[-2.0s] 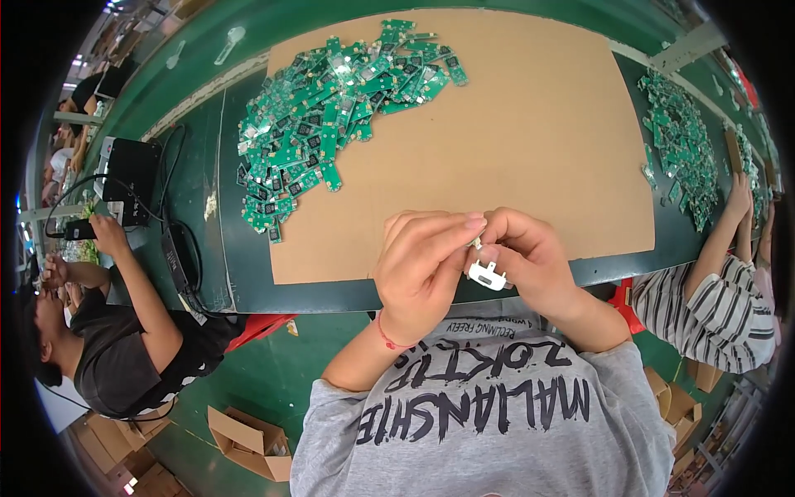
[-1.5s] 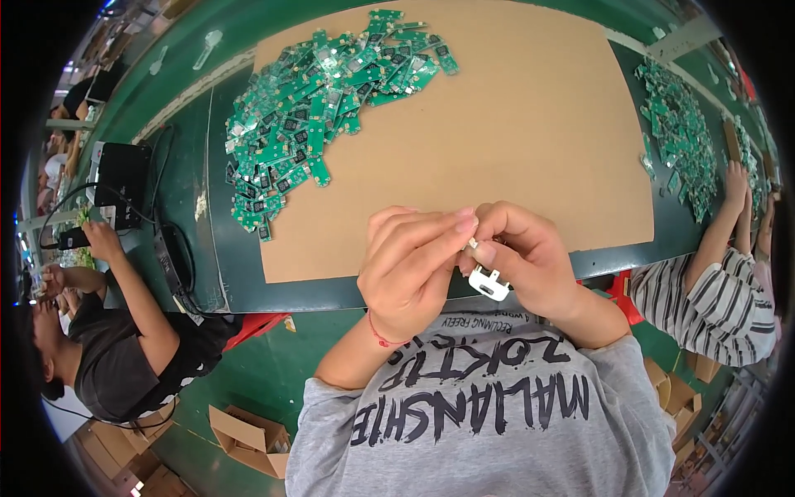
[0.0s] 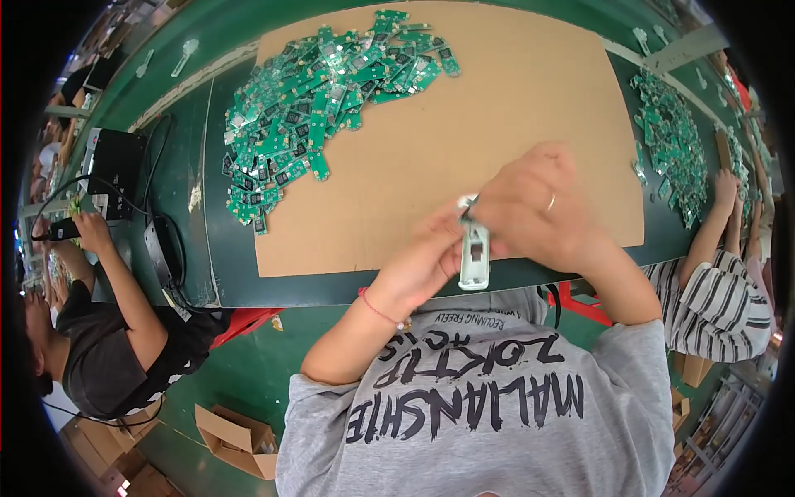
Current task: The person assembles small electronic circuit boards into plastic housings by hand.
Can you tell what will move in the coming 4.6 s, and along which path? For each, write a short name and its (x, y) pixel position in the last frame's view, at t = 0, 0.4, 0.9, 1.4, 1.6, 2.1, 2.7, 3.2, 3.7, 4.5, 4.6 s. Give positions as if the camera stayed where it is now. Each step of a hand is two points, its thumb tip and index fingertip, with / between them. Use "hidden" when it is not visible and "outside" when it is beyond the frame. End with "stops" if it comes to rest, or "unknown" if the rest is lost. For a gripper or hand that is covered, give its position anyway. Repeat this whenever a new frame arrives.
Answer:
white plastic fan housing: (473, 252) (453, 200) (442, 188) (453, 180) (470, 170) outside outside stops
small green circuit board: (470, 207) (490, 243) (461, 218) (461, 208) (477, 212) outside outside stops
left hand: (463, 219)/(488, 205) (459, 214)/(455, 167) (452, 198)/(431, 142) (453, 199)/(436, 145) (460, 198)/(439, 143) (460, 175)/(440, 130) (481, 189)/(484, 157) (478, 190)/(487, 168) (471, 187)/(481, 169) (470, 187)/(481, 173) unknown
right hand: (492, 235)/(485, 216) (481, 230)/(476, 234) (469, 209)/(467, 206) (469, 199)/(477, 187) (458, 212)/(457, 220) (482, 22)/(493, 50) outside (550, 53)/(549, 55) (543, 55)/(542, 58) stops

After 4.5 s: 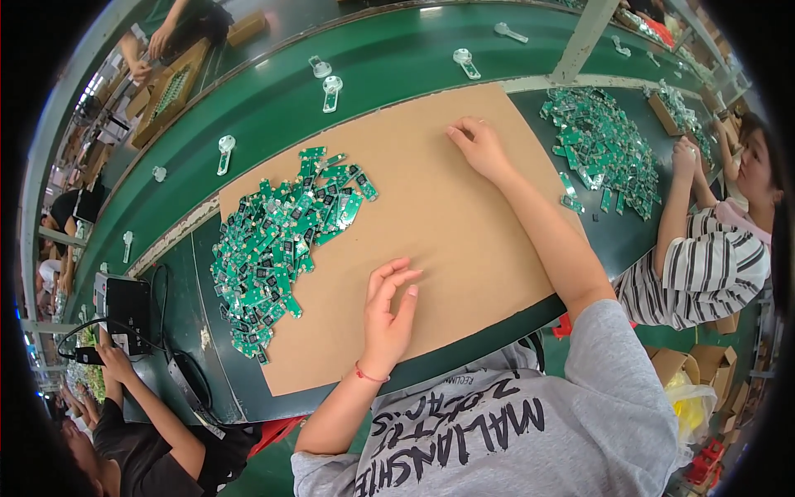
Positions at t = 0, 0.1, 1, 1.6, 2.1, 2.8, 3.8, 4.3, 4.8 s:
white plastic fan housing: (511, 32) (511, 32) (511, 32) (511, 32) (446, 38) (396, 297) (408, 346) (417, 342) (424, 349)
small green circuit board: hidden hidden hidden hidden hidden hidden (305, 310) (292, 317) (410, 336)
right hand: (450, 131)/(452, 133) (450, 132)/(452, 133) (465, 94)/(475, 82) (478, 55)/(503, 42) (481, 61)/(484, 53) (437, 284)/(430, 272) (434, 342)/(432, 336) (444, 337)/(435, 334) (436, 341)/(437, 336)

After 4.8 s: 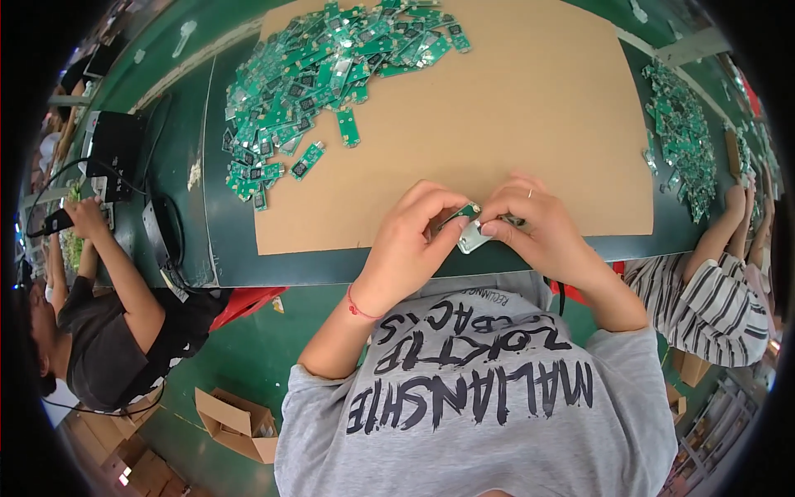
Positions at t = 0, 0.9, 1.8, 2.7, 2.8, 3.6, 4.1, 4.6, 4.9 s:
white plastic fan housing: (475, 236) (509, 252) (501, 256) (492, 236) (480, 203) (458, 175) (459, 172) (465, 164) (459, 130)
small green circuit board: (462, 215) (488, 201) (486, 210) (492, 202) (493, 204) (476, 209) (470, 207) (467, 214) (468, 173)
left hand: (460, 221)/(464, 207) (468, 209)/(479, 191) (467, 219)/(478, 202) (470, 192)/(514, 213) (458, 178)/(491, 174) (462, 184)/(433, 124) (448, 171)/(432, 122) (468, 173)/(436, 112) (452, 158)/(395, 98)
right hand: (489, 232)/(493, 226) (500, 211)/(498, 221) (499, 216)/(489, 223) (503, 217)/(507, 213) (504, 217)/(508, 213) (481, 193)/(481, 189) (472, 198)/(479, 183) (462, 198)/(471, 200) (469, 150)/(468, 174)

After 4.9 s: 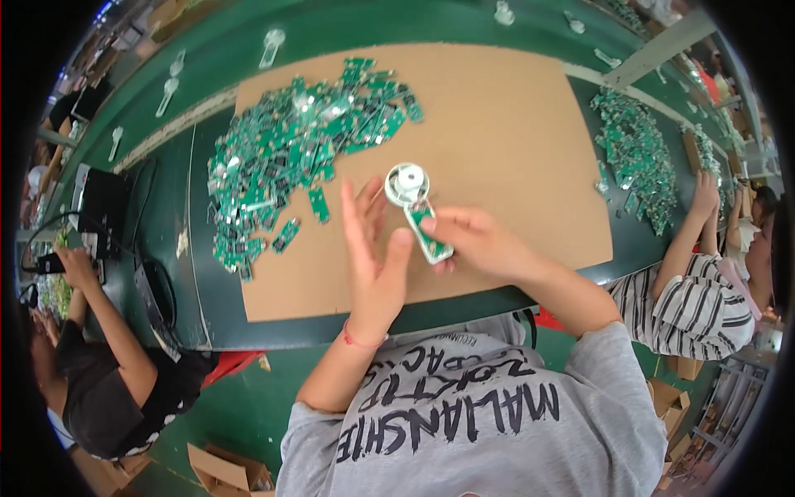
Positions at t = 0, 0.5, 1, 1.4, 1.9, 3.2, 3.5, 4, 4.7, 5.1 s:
white plastic fan housing: (415, 205) outside (190, 111) stops
small green circuit board: (430, 235) (396, 35) (365, 38) (365, 38) hidden hidden hidden hidden hidden hidden
white plastic fan housing: (503, 14) (503, 14) (483, 9) (448, 152) (429, 262) (444, 303) (440, 309) (438, 311) (460, 304) (447, 297)
small green circuit board: (318, 204) (318, 204) (318, 204) (318, 204) (331, 204) (439, 264) (441, 266) (438, 270) (452, 271) (444, 271)
left hand: (411, 230)/(357, 178) (418, 246)/(411, 211) (414, 251)/(422, 231) (365, 244)/(368, 228) (334, 214)/(325, 188) (431, 272)/(439, 254) (421, 271)/(435, 257) (420, 277)/(432, 264) (428, 280)/(445, 266) (427, 274)/(437, 260)
right hand: (426, 219)/(427, 240) (395, 27)/(405, 38) (486, 22)/(487, 12) (484, 158)/(463, 140) (455, 262)/(442, 255) (453, 274)/(452, 270) (449, 279)/(450, 278) (448, 281)/(444, 280) (457, 277)/(453, 280) (453, 280)/(450, 265)

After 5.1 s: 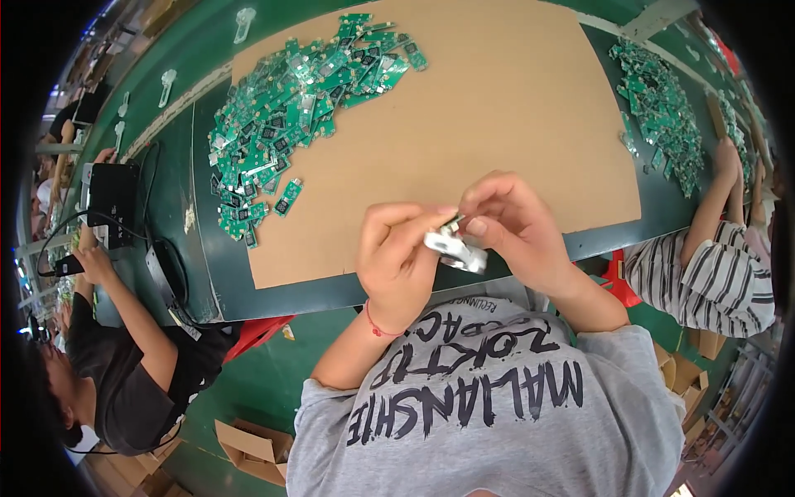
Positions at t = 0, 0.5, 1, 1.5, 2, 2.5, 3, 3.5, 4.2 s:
white plastic fan housing: (456, 250) (456, 266) (410, 209) (404, 201) (413, 204) (414, 200) (412, 198) (411, 188) (486, 37)
small green circuit board: (455, 222) (451, 221) (486, 231) (444, 224) (457, 222) (446, 218) (441, 220) (439, 214) (472, 142)
left hand: (437, 228)/(446, 211) (452, 215)/(487, 233) (438, 207)/(421, 157) (436, 199)/(413, 147) (435, 205)/(419, 151) (434, 200)/(406, 140) (428, 192)/(400, 136) (420, 190)/(403, 140) (421, 165)/(365, 123)
right hand: (466, 233)/(461, 217) (477, 231)/(474, 224) (487, 224)/(490, 212) (456, 215)/(459, 206) (462, 202)/(462, 205) (455, 198)/(450, 199) (450, 208)/(453, 201) (444, 200)/(459, 169) (438, 166)/(438, 185)

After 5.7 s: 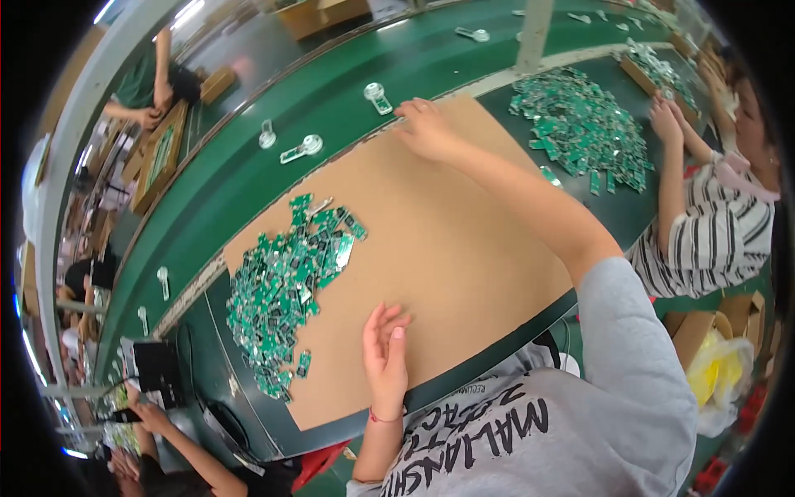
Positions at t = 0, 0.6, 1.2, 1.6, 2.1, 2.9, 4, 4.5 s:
left hand: (396, 331)/(379, 305) (393, 326)/(384, 304) (391, 325)/(389, 307) (405, 321)/(404, 305) (430, 368)/(441, 343) outside outside (364, 487)/(454, 401)
right hand: (397, 132)/(401, 115) (399, 147)/(401, 128) (395, 148)/(399, 127) (399, 140)/(404, 126) (401, 138)/(402, 121) (399, 144)/(400, 128) (376, 149)/(379, 134) (403, 146)/(403, 115)

